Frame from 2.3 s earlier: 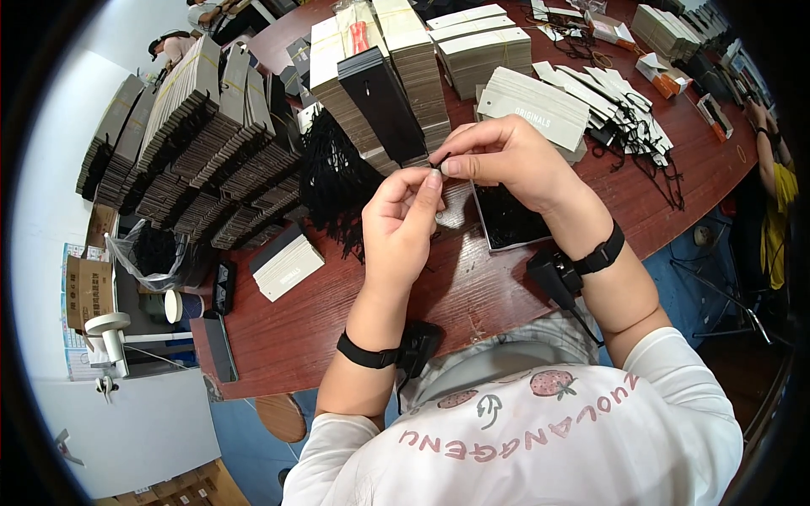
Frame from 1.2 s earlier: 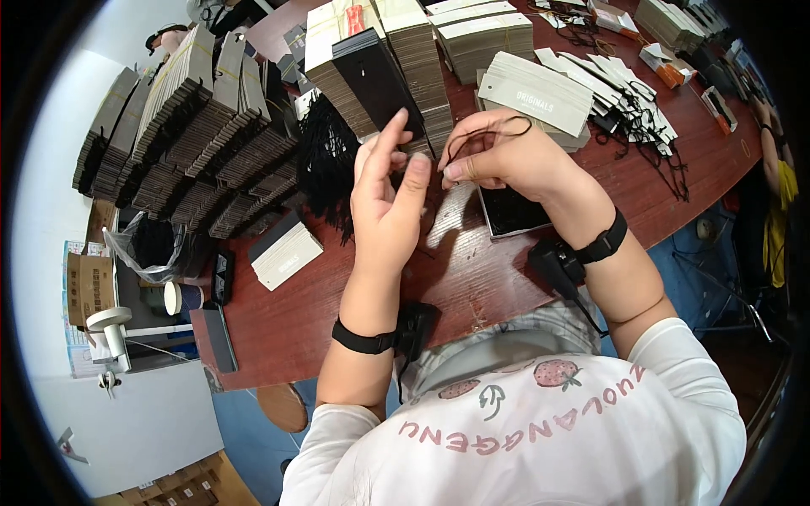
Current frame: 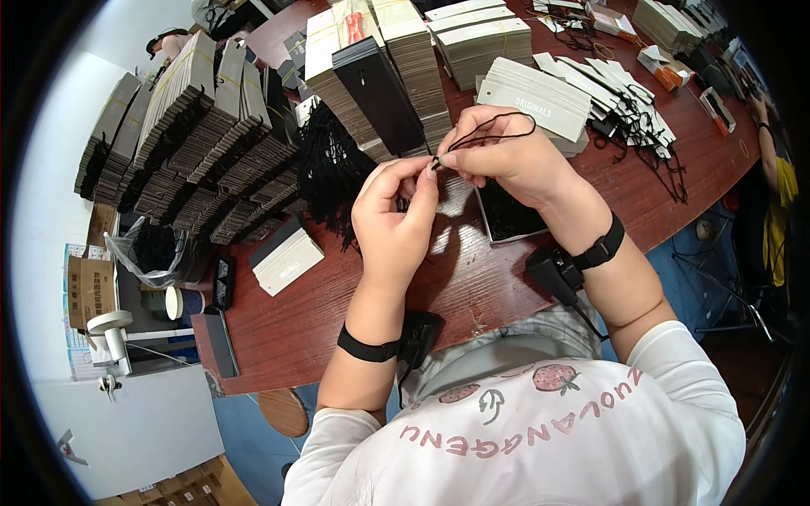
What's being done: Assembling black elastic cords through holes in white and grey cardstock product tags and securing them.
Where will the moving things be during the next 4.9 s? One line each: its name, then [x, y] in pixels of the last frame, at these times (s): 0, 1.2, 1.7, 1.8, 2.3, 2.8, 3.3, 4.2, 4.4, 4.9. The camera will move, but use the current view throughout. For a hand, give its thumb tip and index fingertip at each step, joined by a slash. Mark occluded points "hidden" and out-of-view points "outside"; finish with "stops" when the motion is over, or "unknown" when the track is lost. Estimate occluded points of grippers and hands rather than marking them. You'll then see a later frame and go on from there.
black elastic cord: [483, 132] [445, 174] [444, 172] [455, 164] [432, 166] [430, 167] [430, 168] [453, 172] [441, 159] [427, 148]
grey cardstock tag: [534, 102] [534, 102] [534, 102] [534, 102] [534, 102] [534, 102] [534, 102] [534, 102] [512, 92] [506, 81]
left hand: [431, 178]/[428, 164] [415, 163]/[426, 160] [415, 164]/[423, 159] [413, 163]/[419, 161] [415, 167]/[418, 167] [417, 168]/[423, 170] [411, 169]/[421, 188] [441, 178]/[449, 193] [433, 173]/[441, 185] [425, 161]/[434, 171]
right hand: [451, 158]/[456, 154] [454, 164]/[456, 156] [452, 162]/[451, 156] [458, 151]/[450, 143] [452, 160]/[451, 160] [445, 163]/[443, 160] [446, 164]/[443, 163] [472, 150]/[488, 138] [511, 111]/[526, 101] [525, 87]/[529, 72]

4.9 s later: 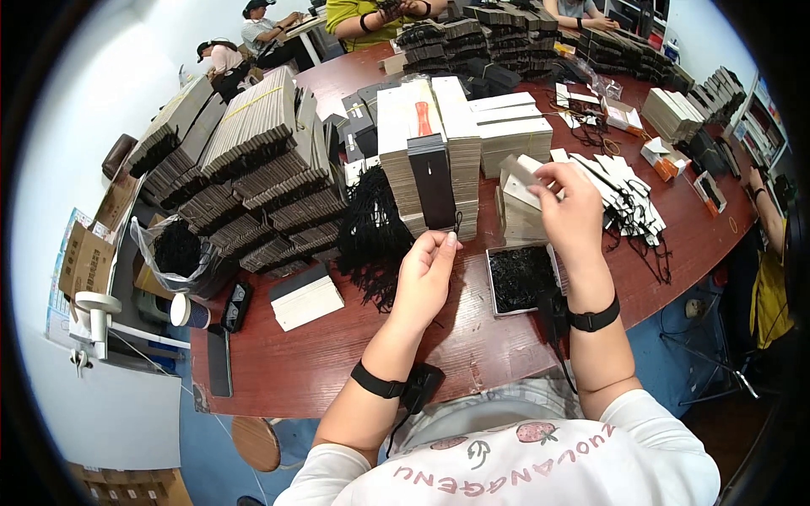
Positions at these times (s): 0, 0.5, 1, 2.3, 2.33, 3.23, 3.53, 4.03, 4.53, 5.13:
black elastic cord: [456, 228] [443, 284] [426, 177] [416, 211] [416, 211] [416, 217] [431, 222] [470, 195] [491, 196] [450, 242]
grey cardstock tag: [526, 177] [443, 201] [429, 197] [431, 202] [431, 202] [412, 231] [422, 231] [454, 227] [463, 242] [452, 296]
left hand: [453, 239]/[458, 248] [432, 245]/[439, 249] [418, 203]/[426, 204] [451, 254]/[424, 221] [452, 256]/[424, 223] [405, 244]/[415, 247] [415, 244]/[423, 248] [434, 249]/[428, 225] [409, 252]/[407, 250] [451, 257]/[414, 217]
right hand: [542, 186]/[547, 174] [453, 196]/[459, 183] [445, 202]/[452, 194] [448, 225]/[459, 209] [447, 226]/[458, 208] [417, 201]/[418, 203] [431, 198]/[435, 212] [496, 186]/[480, 159] [502, 174]/[470, 179] [454, 247]/[439, 238]

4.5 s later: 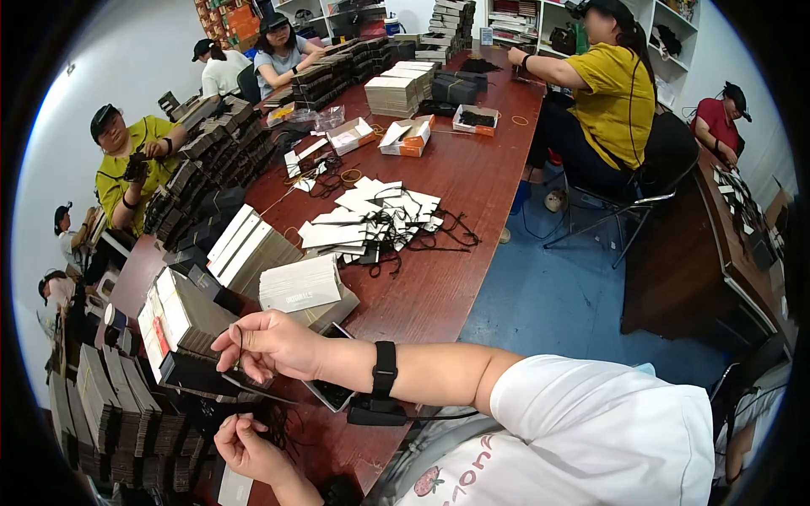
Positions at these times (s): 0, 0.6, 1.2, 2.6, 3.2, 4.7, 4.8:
black elastic cord: [240, 348] [246, 399] [253, 368] [254, 384] [262, 374] [254, 391] [254, 389]
grey cardstock tag: [257, 390] [279, 431] [265, 396] [264, 398] [271, 395] hidden hidden
left hand: [242, 416]/[240, 416] [252, 411]/[211, 403] [283, 389]/[258, 377] [280, 396]/[250, 381] [285, 393]/[254, 373] [264, 396]/[256, 397] [261, 395]/[252, 396]
right hand: [231, 328]/[220, 347] [250, 401]/[240, 400] [247, 340]/[239, 338] [248, 370]/[266, 380] [260, 385]/[280, 378] [251, 384]/[259, 391] [251, 381]/[252, 384]

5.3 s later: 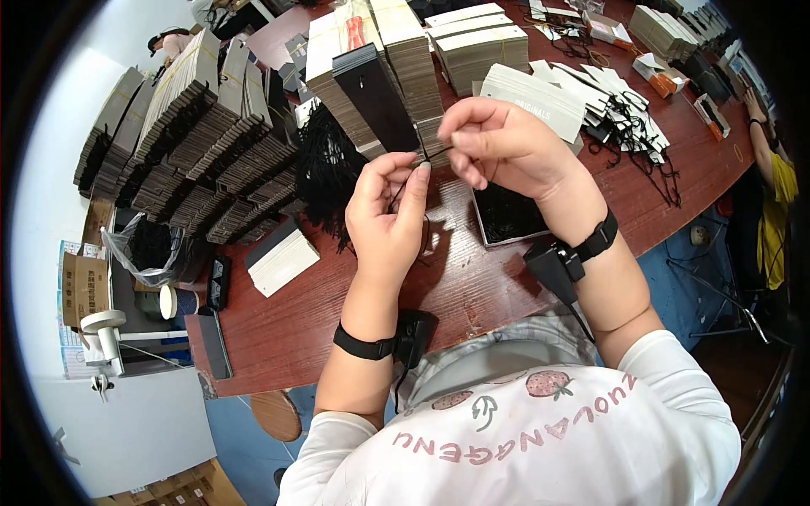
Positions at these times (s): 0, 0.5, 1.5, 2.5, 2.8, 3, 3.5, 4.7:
black elastic cord: [424, 159] [483, 129] [434, 176] [418, 149] [421, 160] [420, 159] [418, 199] [436, 156]
left hand: [420, 172]/[414, 168] [420, 234]/[432, 204] [407, 170]/[434, 182] [404, 171]/[417, 148] [417, 172]/[416, 164] [413, 166]/[412, 158] [403, 163]/[407, 159] [427, 169]/[429, 165]
right hand: [471, 130]/[449, 131] [572, 75]/[574, 36] [442, 153]/[429, 159] [426, 158]/[415, 161] [426, 154]/[413, 154] [454, 150]/[449, 146] [502, 203]/[498, 194] [458, 149]/[475, 132]

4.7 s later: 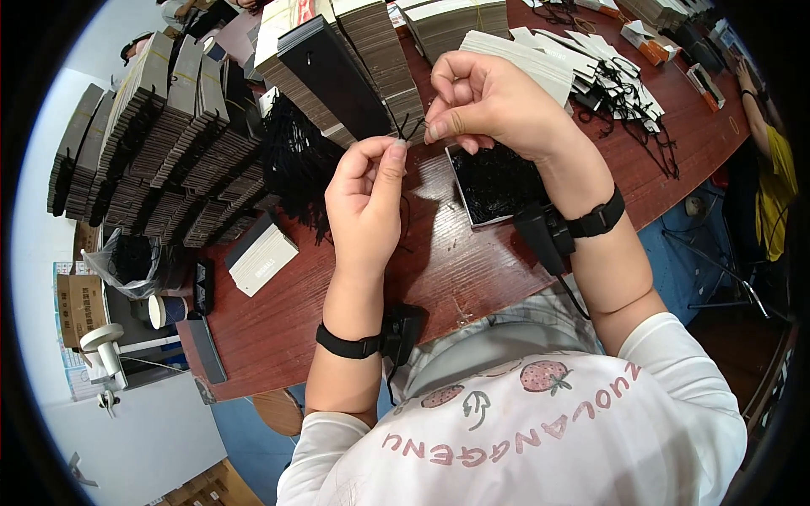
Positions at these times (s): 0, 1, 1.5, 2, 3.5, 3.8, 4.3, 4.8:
black elastic cord: [408, 133] [409, 133] [410, 132] [412, 132] [395, 129] [402, 127] [423, 127] [413, 147]
left hand: [398, 149]/[401, 143] [401, 148]/[404, 143] [404, 149]/[406, 143] [403, 153]/[408, 146] [371, 146]/[383, 139] [394, 153]/[395, 138] [454, 198]/[451, 175] [392, 151]/[384, 143]
right hand: [431, 123]/[448, 103] [433, 127]/[447, 107] [433, 124]/[452, 106] [420, 141]/[415, 125] [405, 137]/[405, 130] [411, 120]/[412, 114] [417, 119]/[410, 115] [404, 139]/[397, 136]

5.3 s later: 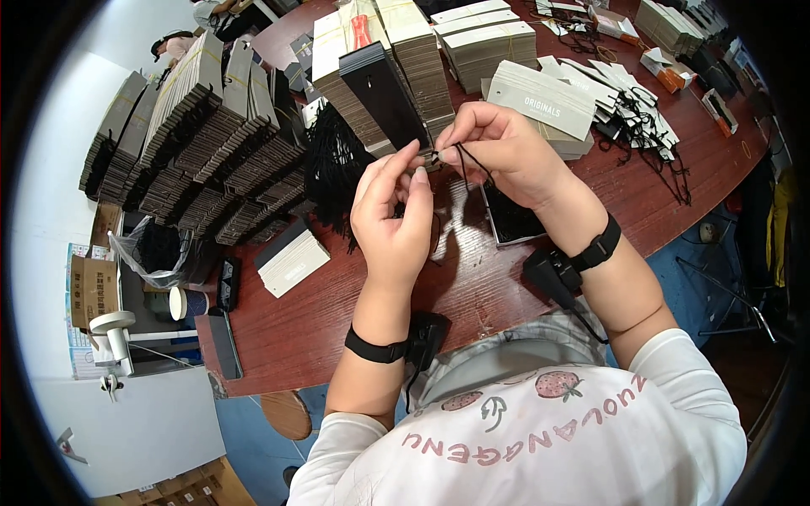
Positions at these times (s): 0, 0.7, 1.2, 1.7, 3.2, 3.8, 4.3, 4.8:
black elastic cord: [461, 158] [438, 162] [439, 173] [455, 169] [428, 170] [416, 212] [447, 186] [455, 216]
left hand: [427, 172]/[422, 156] [422, 170]/[422, 164] [407, 164]/[415, 156] [401, 163]/[407, 158] [414, 165]/[423, 172] [349, 164]/[365, 198] [438, 176]/[428, 210] [455, 215]/[464, 185]
right hand: [453, 149]/[454, 144] [450, 160]/[453, 152] [448, 161]/[444, 154] [460, 138]/[444, 140] [447, 174]/[443, 168] [461, 147]/[464, 150] [463, 185]/[463, 178] [471, 213]/[466, 203]

